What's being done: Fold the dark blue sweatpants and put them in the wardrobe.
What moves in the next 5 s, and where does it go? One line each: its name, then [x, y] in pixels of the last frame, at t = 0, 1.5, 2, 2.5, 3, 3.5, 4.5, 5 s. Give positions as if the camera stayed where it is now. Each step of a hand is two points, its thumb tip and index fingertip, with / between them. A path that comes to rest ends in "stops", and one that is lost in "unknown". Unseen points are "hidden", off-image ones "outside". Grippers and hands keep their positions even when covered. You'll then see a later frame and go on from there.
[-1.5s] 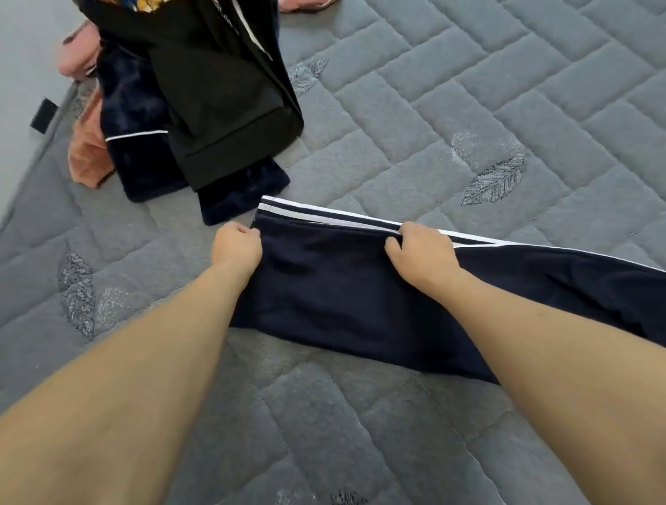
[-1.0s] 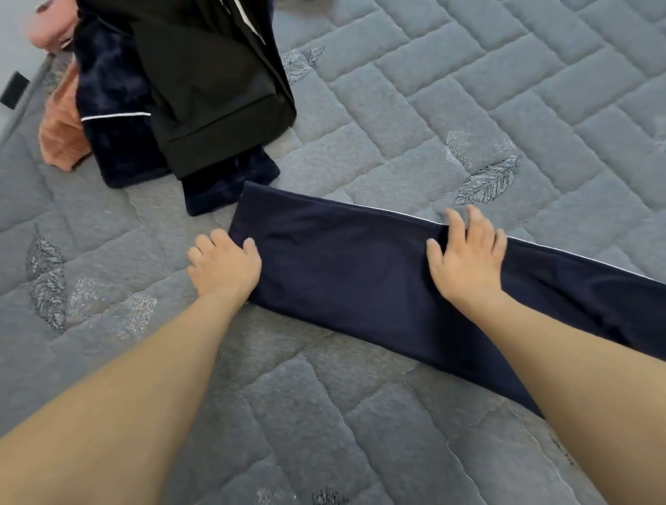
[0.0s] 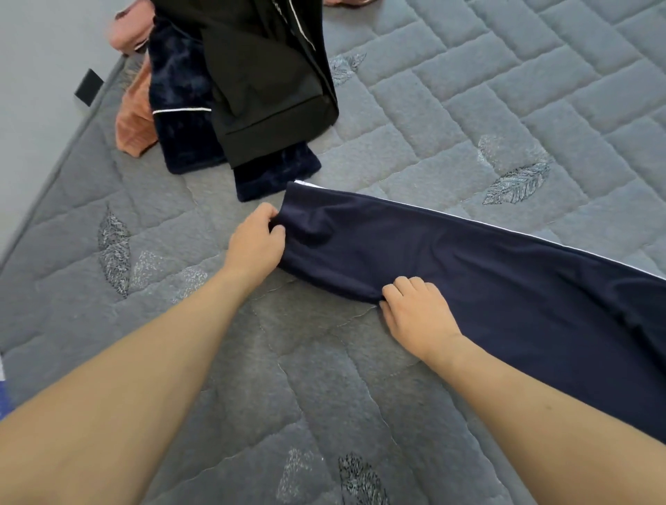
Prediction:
dark blue sweatpants with white stripes: [510, 297] [517, 306] outside outside outside outside outside outside
left hand: [277, 224]/[281, 223] [296, 235]/[292, 228] [597, 291]/[593, 272] outside [630, 332]/[598, 298] [641, 293]/[633, 262] [638, 269]/[640, 260] outside
right hand: [388, 307]/[396, 309] [413, 334]/[415, 324] outside outside outside outside [602, 388]/[596, 368] outside

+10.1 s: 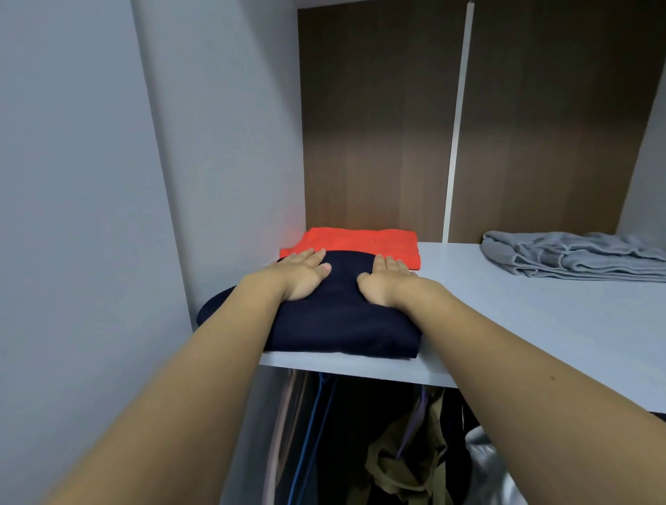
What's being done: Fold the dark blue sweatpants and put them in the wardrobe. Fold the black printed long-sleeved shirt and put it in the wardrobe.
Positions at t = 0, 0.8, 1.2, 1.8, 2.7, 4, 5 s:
dark blue sweatpants with white stripes: [333, 307] [314, 325] [314, 325] [314, 325] hidden hidden hidden
left hand: [325, 264]/[321, 247] [429, 274]/[409, 221] outside unknown
right hand: [367, 275]/[380, 254] [512, 302]/[535, 253] outside unknown

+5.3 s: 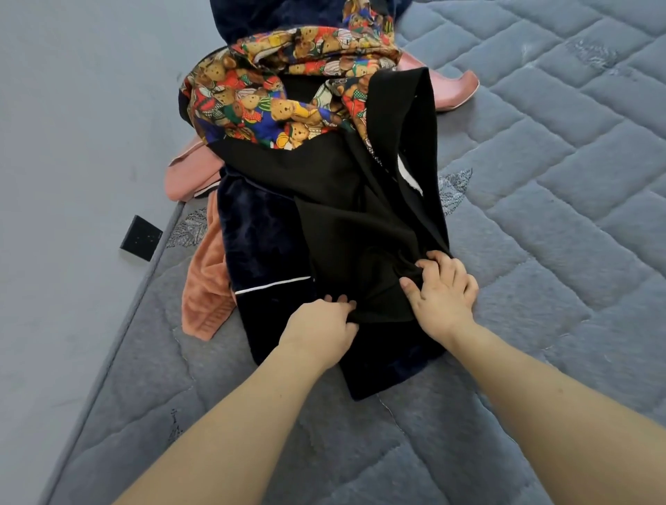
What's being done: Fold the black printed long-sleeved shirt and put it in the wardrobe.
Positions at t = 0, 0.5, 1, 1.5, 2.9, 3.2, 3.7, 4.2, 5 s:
black long-sleeved shirt with bear print: [338, 177] [342, 180] [444, 392] outside outside outside outside outside outside
left hand: [352, 316]/[356, 297] [352, 321]/[354, 295] outside outside outside outside [302, 477]/[298, 459] [209, 436]/[191, 385] outside
right hand: [404, 275]/[417, 261] [423, 280]/[433, 270] outside outside outside outside/[501, 488] [509, 452]/[507, 454] outside outside

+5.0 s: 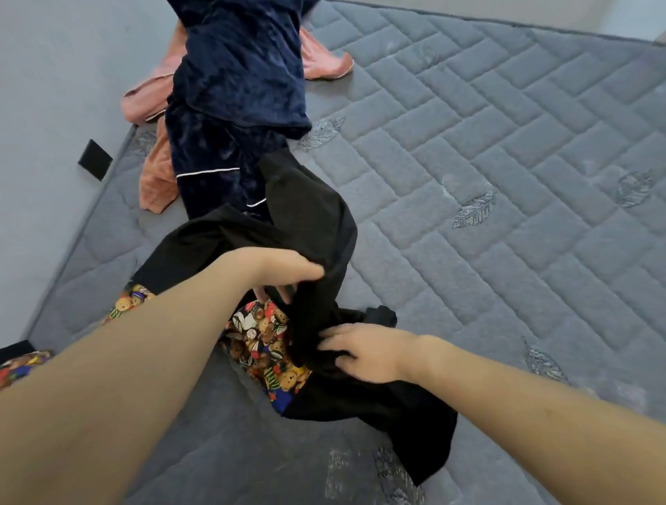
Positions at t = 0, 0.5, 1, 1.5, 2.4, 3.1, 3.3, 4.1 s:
black long-sleeved shirt with bear print: [312, 307] [292, 303] [394, 283] [464, 292] [445, 352] [465, 388] [441, 385] [407, 365]
left hand: [325, 275]/[315, 281] [280, 315]/[281, 320] [428, 185]/[436, 194] [470, 313]/[449, 295] [376, 388]/[362, 338] [378, 423]/[346, 374] [364, 432]/[350, 403] [326, 317]/[321, 299]
right hand: [337, 355]/[319, 344] [322, 254]/[306, 243] [556, 269]/[575, 259] [555, 328]/[557, 313] [498, 404]/[488, 408] [432, 481]/[441, 430] [421, 480]/[413, 474] [421, 282]/[419, 279]

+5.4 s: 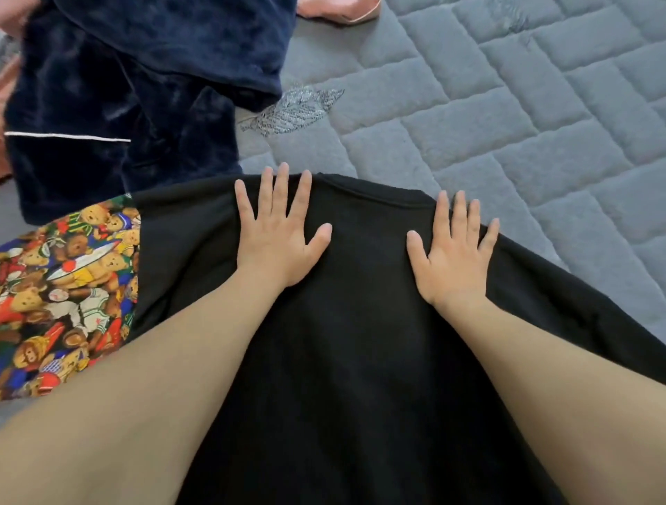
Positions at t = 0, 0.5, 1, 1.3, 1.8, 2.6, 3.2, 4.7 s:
black long-sleeved shirt with bear print: [359, 359] [361, 341] [352, 352] [344, 383] [324, 424] [330, 423] [314, 493] [273, 502]
left hand: [324, 223]/[301, 173] [302, 200]/[302, 186] [319, 199]/[307, 190] [306, 221]/[307, 208] [312, 275]/[310, 237] [297, 283]/[309, 235] [288, 363]/[314, 301] [163, 337]/[130, 307]
right hand: [415, 231]/[447, 195] [436, 226]/[449, 212] [437, 237]/[438, 224] [448, 246]/[434, 228] [393, 295]/[411, 252] [412, 304]/[429, 258] [380, 366]/[393, 337] [360, 349]/[376, 307]

